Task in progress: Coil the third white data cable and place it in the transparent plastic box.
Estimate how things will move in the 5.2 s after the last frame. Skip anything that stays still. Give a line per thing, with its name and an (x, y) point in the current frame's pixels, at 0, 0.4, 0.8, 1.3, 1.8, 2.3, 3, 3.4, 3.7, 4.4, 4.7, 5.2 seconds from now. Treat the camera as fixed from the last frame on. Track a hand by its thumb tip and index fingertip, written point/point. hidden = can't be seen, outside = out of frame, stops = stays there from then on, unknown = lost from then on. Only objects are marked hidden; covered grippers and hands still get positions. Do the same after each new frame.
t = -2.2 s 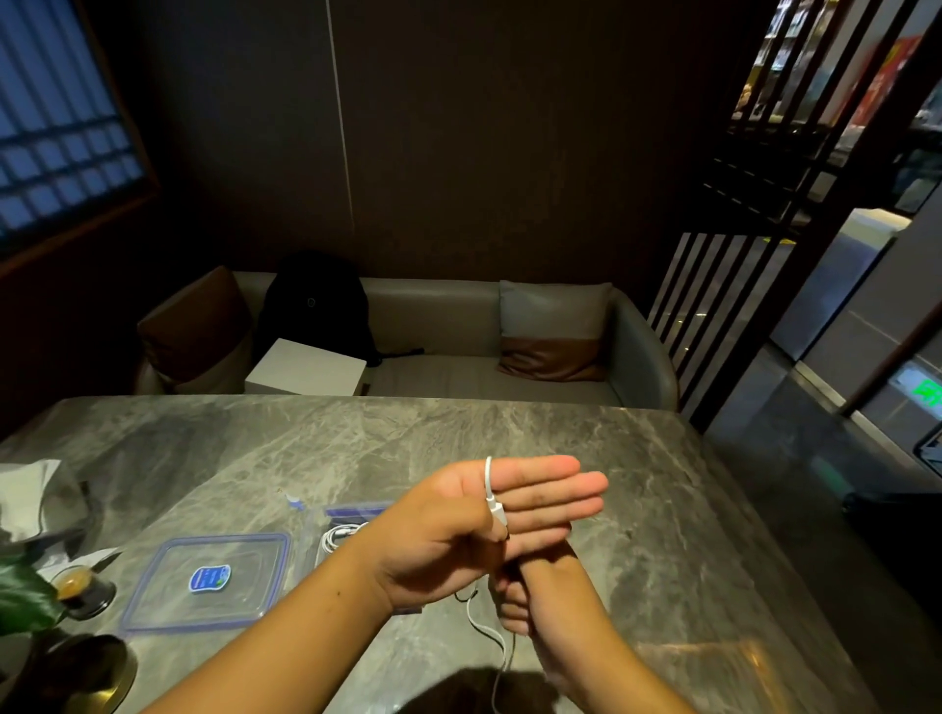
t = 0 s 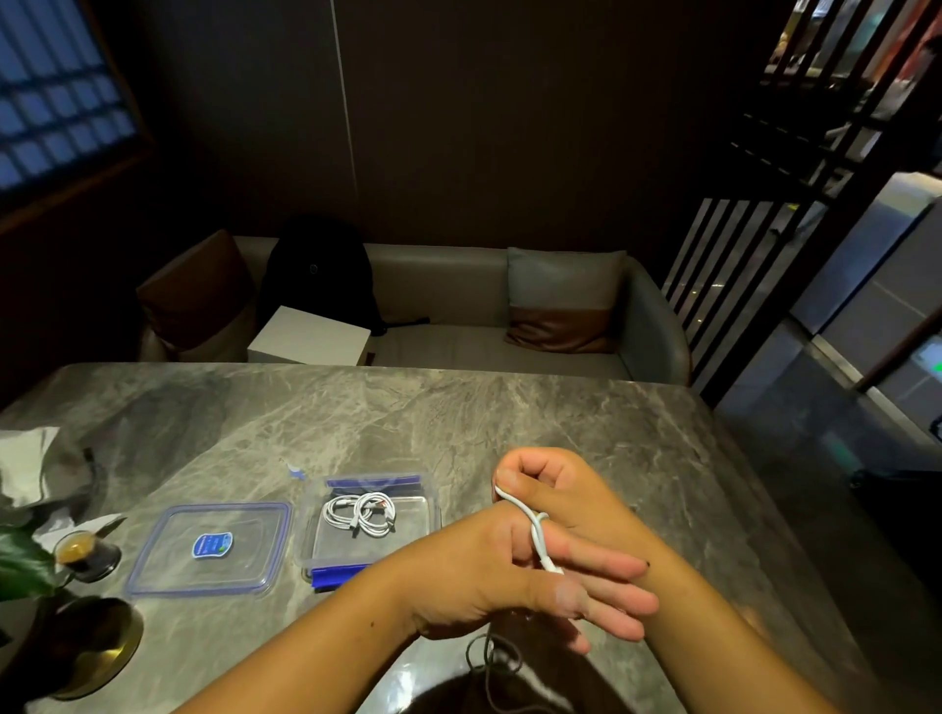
white data cable: (540, 542) (509, 527) (502, 520) (487, 539) (520, 556) (535, 570) (540, 559) (522, 546) (502, 517) (496, 511) (508, 525) (543, 536)
left hand: (604, 583)/(654, 551) (547, 492)/(592, 476) (520, 479)/(555, 465) (517, 491)/(541, 494) (558, 552)/(577, 560) (564, 562)/(601, 582) (566, 554)/(610, 548) (547, 540)/(599, 528) (523, 492)/(570, 470) (507, 476)/(537, 464) (526, 500)/(550, 495) (560, 527)/(595, 519)

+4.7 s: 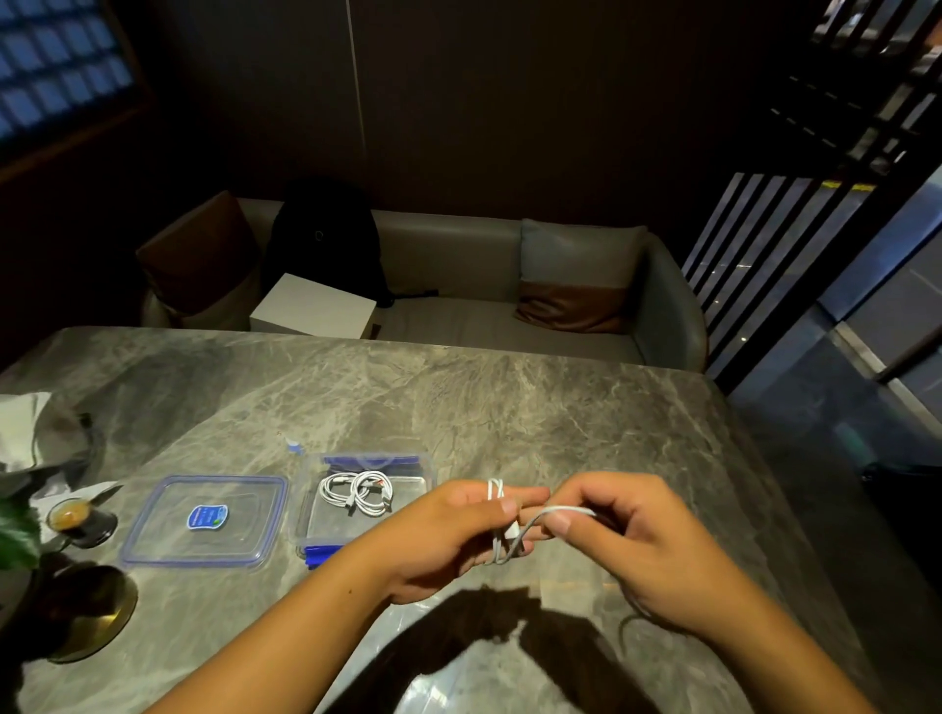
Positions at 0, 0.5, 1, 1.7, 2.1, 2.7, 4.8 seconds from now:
white data cable: (503, 527) (541, 542) (540, 542) (539, 533) (520, 517) (501, 508) (506, 500)
left hand: (524, 500)/(551, 493) (560, 533)/(599, 524) (565, 542)/(612, 537) (564, 540)/(608, 522) (544, 490)/(590, 474) (517, 471)/(547, 459) (522, 466)/(562, 450)
right hand: (545, 514)/(537, 530) (565, 467)/(563, 477) (552, 462)/(549, 475) (544, 463)/(539, 481) (537, 532)/(537, 536) (502, 571)/(506, 596) (507, 538)/(501, 567)

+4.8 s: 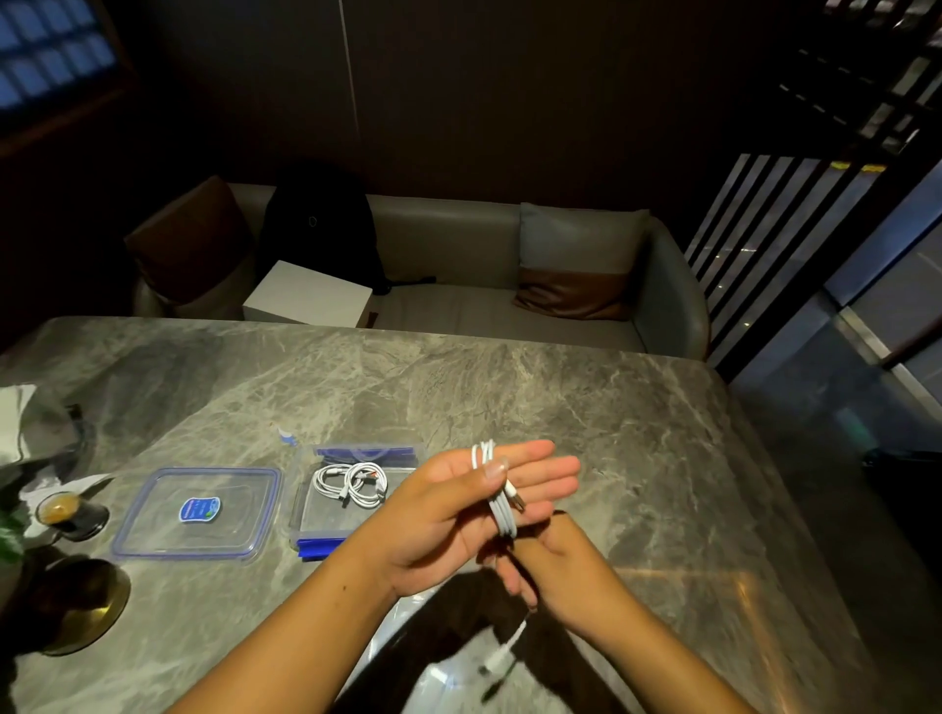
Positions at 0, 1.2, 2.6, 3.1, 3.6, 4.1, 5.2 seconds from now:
white data cable: (497, 498) (531, 525) (534, 534) (536, 520) (548, 526) (540, 521) (519, 508)
left hand: (513, 463)/(555, 447) (552, 509)/(584, 501) (524, 482)/(556, 503) (524, 475)/(546, 489) (534, 510)/(549, 517) (526, 507)/(541, 508) (502, 491)/(502, 464)
right hand: (500, 535)/(493, 565) (570, 455)/(568, 481) (530, 467)/(515, 486) (535, 461)/(521, 479) (526, 475)/(515, 480) (532, 466)/(542, 470) (518, 523)/(514, 491)

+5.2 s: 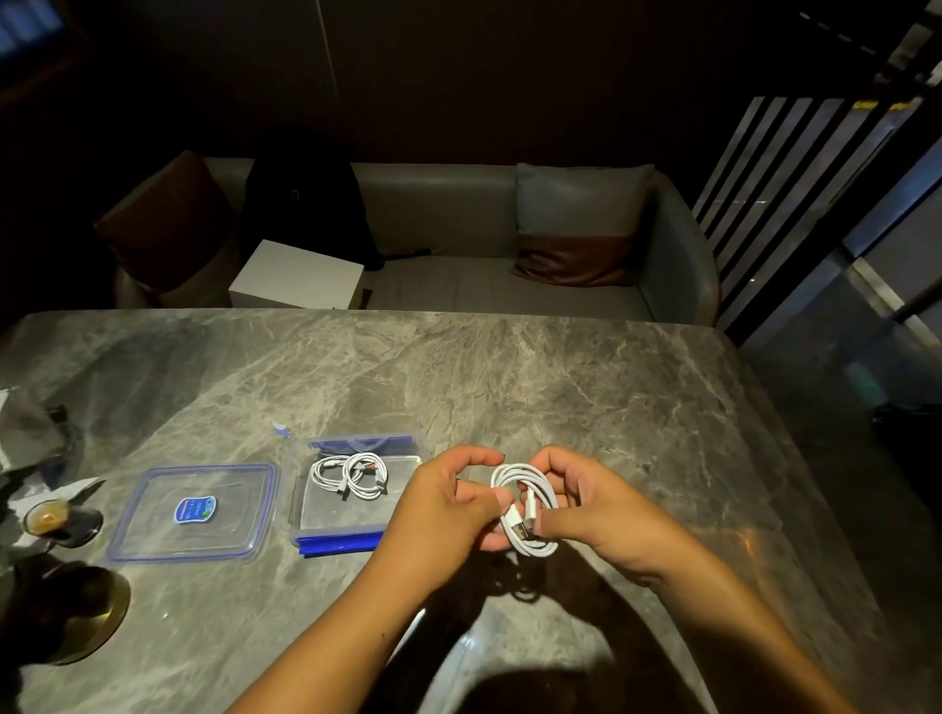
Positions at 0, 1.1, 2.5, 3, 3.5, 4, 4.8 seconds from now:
white data cable: (524, 509) (535, 505) (520, 497) (511, 501) (494, 507) (418, 507) (386, 492)
left hand: (505, 492)/(504, 462) (517, 496)/(527, 468) (497, 489)/(505, 478) (496, 499)/(497, 466) (479, 500)/(487, 475) (405, 503)/(412, 481) (372, 486)/(370, 468)
right hand: (523, 527)/(518, 491) (562, 432)/(567, 446) (527, 523)/(510, 466) (547, 466)/(539, 483) (532, 483)/(516, 484) (443, 486)/(430, 510) (418, 464)/(402, 484)

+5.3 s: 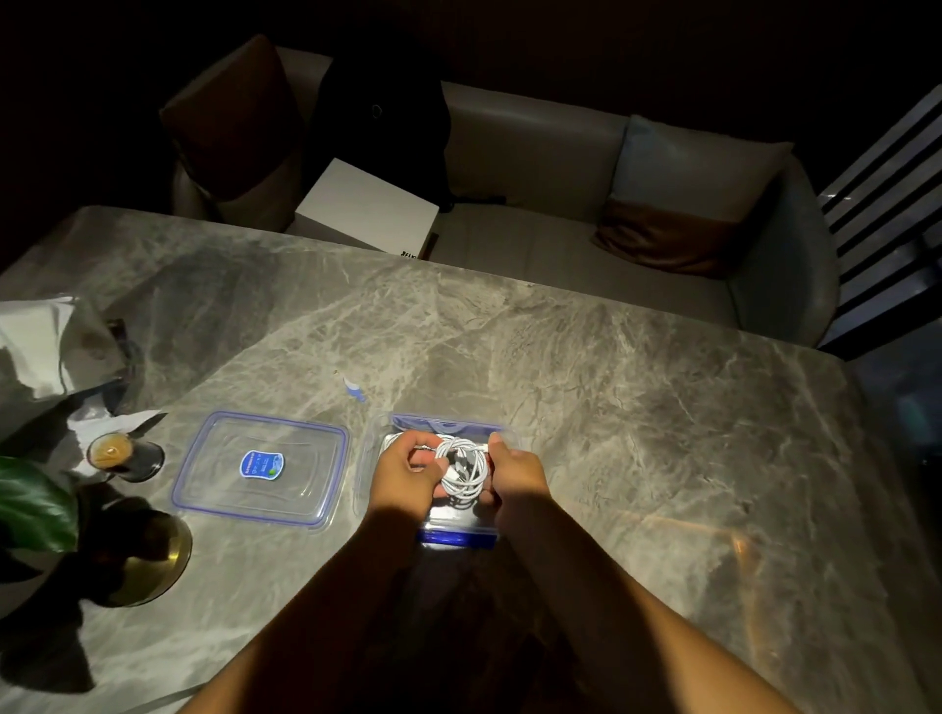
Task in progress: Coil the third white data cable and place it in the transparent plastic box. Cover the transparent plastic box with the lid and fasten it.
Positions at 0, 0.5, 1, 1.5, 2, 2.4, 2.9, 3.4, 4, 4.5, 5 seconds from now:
white data cable: (462, 470) (464, 459) (480, 459) (470, 471) (473, 473) (471, 475) (473, 473) (481, 468) (474, 475) stops
left hand: (438, 469)/(443, 451) (444, 466)/(442, 459) (471, 461)/(461, 457) (466, 464)/(450, 469) (458, 465)/(451, 467) (465, 470)/(453, 468) (443, 470)/(451, 466) (462, 475)/(453, 465) (489, 538)/(480, 494) (433, 548)/(430, 490) (269, 511)/(265, 453)
right hand: (491, 436)/(482, 466) (493, 436)/(493, 452) (495, 461)/(486, 468) (485, 466)/(480, 467) (483, 477)/(474, 477) (478, 470)/(476, 477) (499, 478)/(484, 460) (506, 488)/(491, 465) (512, 545)/(529, 483) (470, 560)/(480, 493) (330, 536)/(353, 480)

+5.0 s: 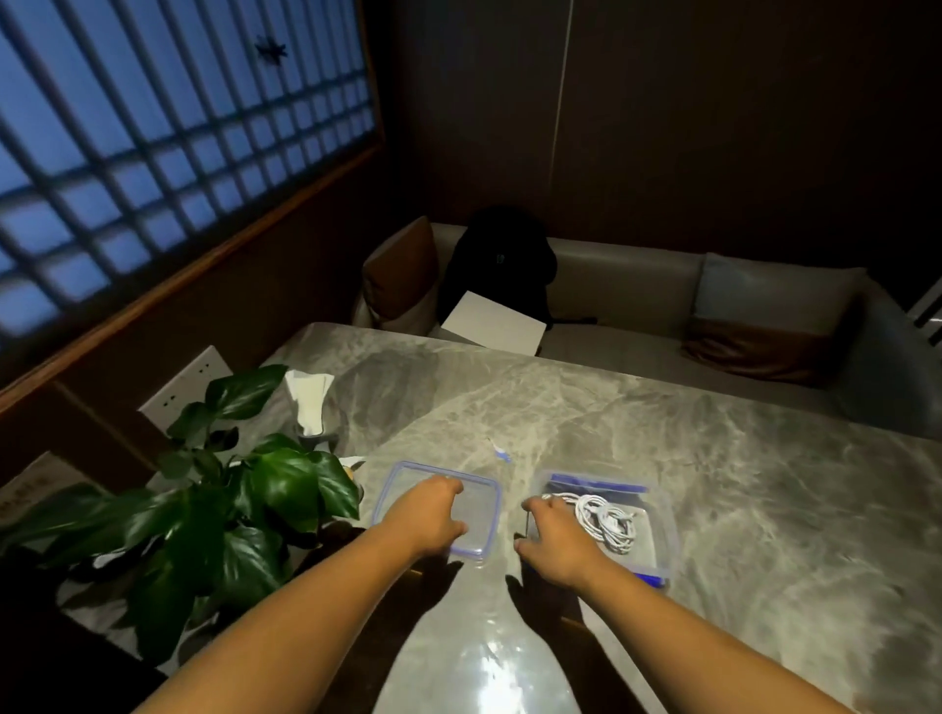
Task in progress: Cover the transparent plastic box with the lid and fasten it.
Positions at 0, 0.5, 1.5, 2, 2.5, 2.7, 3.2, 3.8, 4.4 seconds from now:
clear plastic lid with blue rim: (439, 506) (438, 506) (437, 489) (510, 469) (596, 502) (610, 505) (608, 517) (600, 523) (599, 528)
left hand: (467, 521)/(459, 480) (420, 506)/(410, 465) (428, 473)/(384, 442) (473, 452)/(443, 439) (550, 483)/(533, 463) (566, 488)/(546, 469) (564, 493)/(548, 479) (554, 495)/(539, 481) (552, 499)/(538, 487)
right hand: (517, 543)/(526, 506) (458, 527)/(482, 500) (445, 497)/(478, 480) (546, 473)/(572, 449) (647, 505)/(669, 485) (668, 505)/(678, 489) (671, 521)/(677, 507) (662, 526)/(669, 520) (661, 528)/(665, 526)

